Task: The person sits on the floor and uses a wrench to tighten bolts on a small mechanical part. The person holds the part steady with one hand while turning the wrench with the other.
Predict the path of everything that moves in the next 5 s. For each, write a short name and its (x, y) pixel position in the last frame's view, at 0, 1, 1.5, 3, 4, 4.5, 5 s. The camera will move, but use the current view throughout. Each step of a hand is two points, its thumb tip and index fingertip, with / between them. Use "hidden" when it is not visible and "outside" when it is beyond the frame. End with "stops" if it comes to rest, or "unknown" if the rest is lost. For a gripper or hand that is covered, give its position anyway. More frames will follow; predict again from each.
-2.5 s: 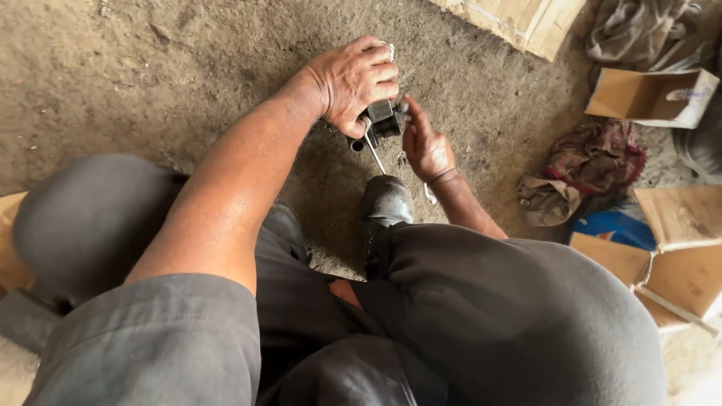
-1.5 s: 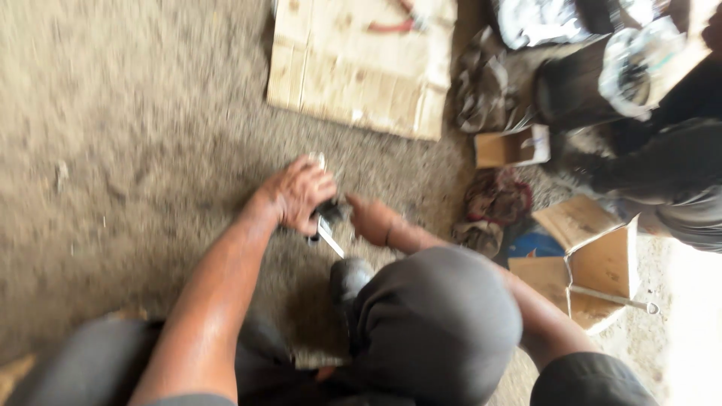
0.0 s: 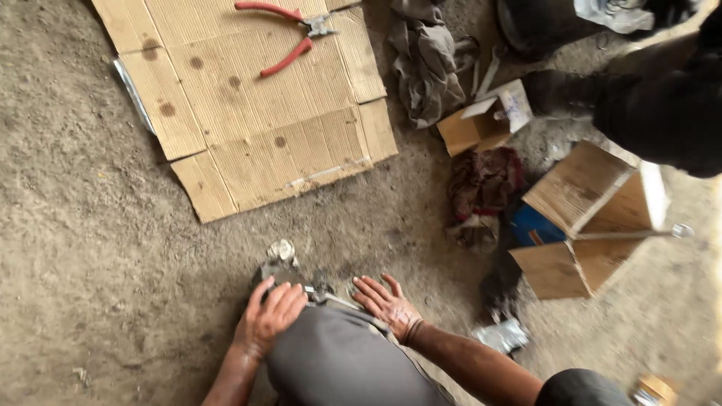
long offset ring wrench: (354, 309) (381, 297) (394, 291) (342, 278) (356, 297) (329, 290) hidden
black metal mechanical part: (287, 282) (314, 298) (319, 308) (307, 294) (306, 284) (283, 268) hidden
left hand: (299, 310)/(305, 294) (309, 317)/(309, 280) (321, 322)/(313, 292) (306, 305)/(317, 261) (305, 305)/(320, 261) (306, 283)/(311, 268) (302, 280)/(307, 266)
right hand: (367, 317)/(358, 294) (338, 286)/(322, 270) (351, 281)/(344, 271) (366, 299)/(359, 285) (365, 314)/(377, 309) (347, 313)/(362, 308) (345, 310)/(356, 308)

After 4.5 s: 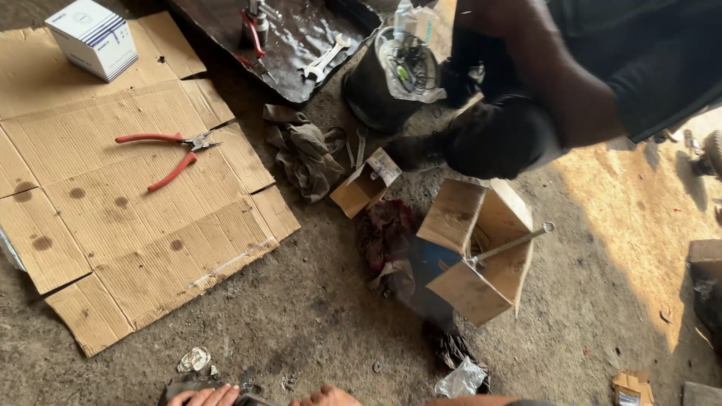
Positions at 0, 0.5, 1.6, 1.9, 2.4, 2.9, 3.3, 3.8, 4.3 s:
long offset ring wrench: (265, 400) hidden hidden hidden outside outside (321, 405) (330, 393) (313, 362)
black metal mechanical part: (209, 391) hidden outside (256, 405) outside outside outside outside (240, 400)
left hand: (240, 398)/(243, 378) (233, 398)/(236, 378) outside/(247, 380) (240, 403)/(253, 381) outside/(236, 391) outside/(215, 405) outside outside outside/(211, 374)
right hand: outside outside outside outside outside outside outside (327, 393)/(308, 376) (290, 361)/(265, 348)

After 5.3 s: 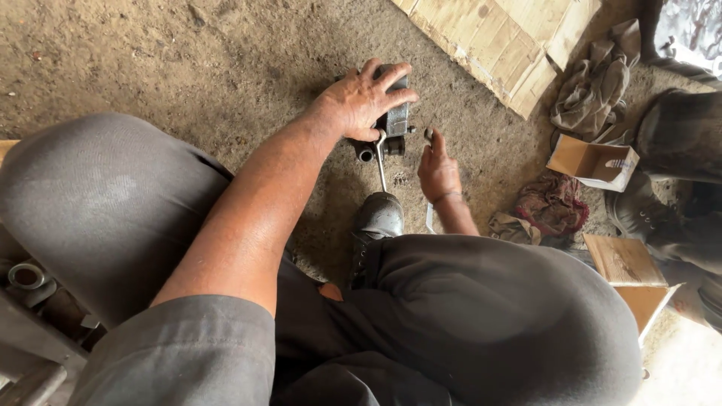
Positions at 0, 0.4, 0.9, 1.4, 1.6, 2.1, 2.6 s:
long offset ring wrench: (430, 184) (441, 185) (446, 182) (430, 187) (430, 192) (397, 202) (393, 195)
black metal mechanical part: (390, 116) (392, 118) (397, 119) (386, 130) (386, 140) (373, 132) (374, 135)
left hand: (372, 135)/(415, 92) (375, 142)/(416, 92) (377, 138)/(416, 100) (369, 149)/(403, 104) (369, 157)/(397, 115) (357, 156)/(383, 125) (360, 153)/(386, 121)
right hand: (427, 144)/(431, 127) (421, 135)/(417, 128) (424, 150)/(429, 133) (427, 199)/(427, 205) (427, 206)/(426, 213) (394, 222)/(397, 206) (383, 212)/(399, 183)

